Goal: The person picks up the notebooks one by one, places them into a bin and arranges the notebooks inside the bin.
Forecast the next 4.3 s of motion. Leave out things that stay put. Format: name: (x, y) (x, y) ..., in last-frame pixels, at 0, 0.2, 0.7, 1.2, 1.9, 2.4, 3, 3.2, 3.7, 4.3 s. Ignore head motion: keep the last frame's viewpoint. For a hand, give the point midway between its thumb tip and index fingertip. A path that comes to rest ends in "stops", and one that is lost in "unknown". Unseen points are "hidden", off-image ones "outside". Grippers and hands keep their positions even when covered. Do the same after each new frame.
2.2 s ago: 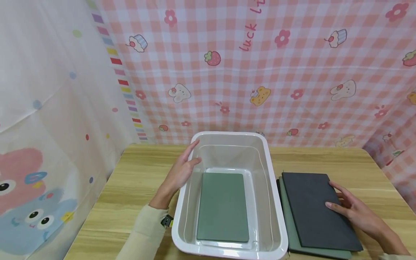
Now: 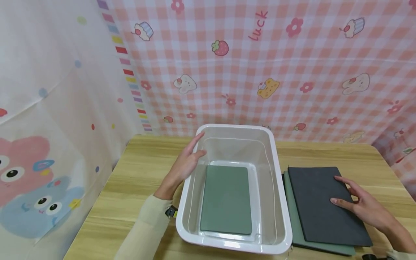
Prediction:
right hand: (326, 183) (327, 184) (327, 182) (328, 179) (328, 179) (328, 176) (328, 173) (328, 173) (324, 171) (322, 170)

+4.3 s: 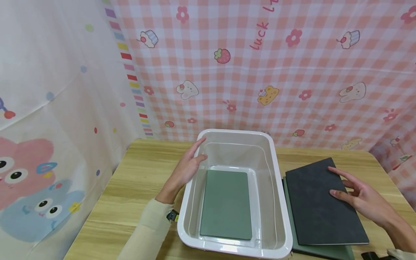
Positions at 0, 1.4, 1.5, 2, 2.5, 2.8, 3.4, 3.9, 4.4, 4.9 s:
black notebook: (322, 202) (327, 192) (328, 192) (330, 188) (333, 186) (335, 184) (338, 180) (340, 176) (340, 172) (342, 166)
right hand: (321, 175) (327, 163) (328, 162) (331, 159) (334, 156) (336, 154) (340, 150) (343, 147) (345, 142) (348, 135)

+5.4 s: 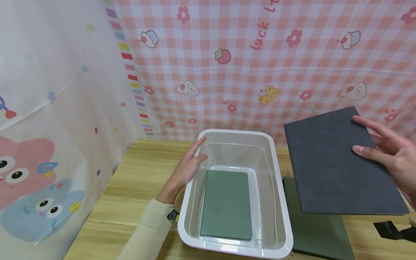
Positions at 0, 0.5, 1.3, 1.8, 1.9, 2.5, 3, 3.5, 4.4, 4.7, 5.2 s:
black notebook: (339, 162) (331, 159) (315, 157) (306, 157) (305, 157) (296, 157) (288, 157) (281, 158) (272, 160) (269, 160) (264, 161)
right hand: (348, 132) (338, 128) (320, 127) (310, 125) (308, 124) (298, 124) (289, 123) (281, 124) (270, 126) (266, 126) (261, 127)

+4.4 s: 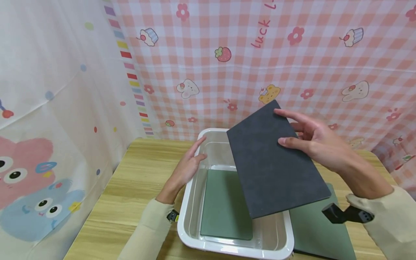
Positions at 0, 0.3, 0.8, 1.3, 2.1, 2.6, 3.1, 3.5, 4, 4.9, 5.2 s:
black notebook: (273, 160) (270, 160) (264, 161) (259, 163) (252, 167) (247, 169) (242, 170) (239, 172) (236, 176) (227, 180) (225, 181)
right hand: (271, 125) (267, 126) (261, 127) (256, 129) (249, 134) (244, 137) (241, 139) (238, 142) (235, 145) (227, 151) (226, 151)

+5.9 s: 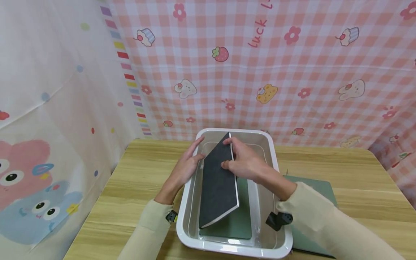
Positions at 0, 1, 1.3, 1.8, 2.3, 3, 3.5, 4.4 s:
black notebook: (218, 182) (216, 187) (216, 189) (215, 192) (215, 193) (214, 194) stops
right hand: (221, 152) (218, 161) (217, 163) (217, 165) (216, 168) (215, 169) stops

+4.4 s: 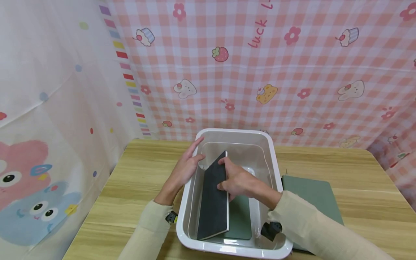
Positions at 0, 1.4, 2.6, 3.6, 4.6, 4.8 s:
right hand: (215, 172) (222, 174) (222, 176) (224, 178) (227, 184) (229, 184)

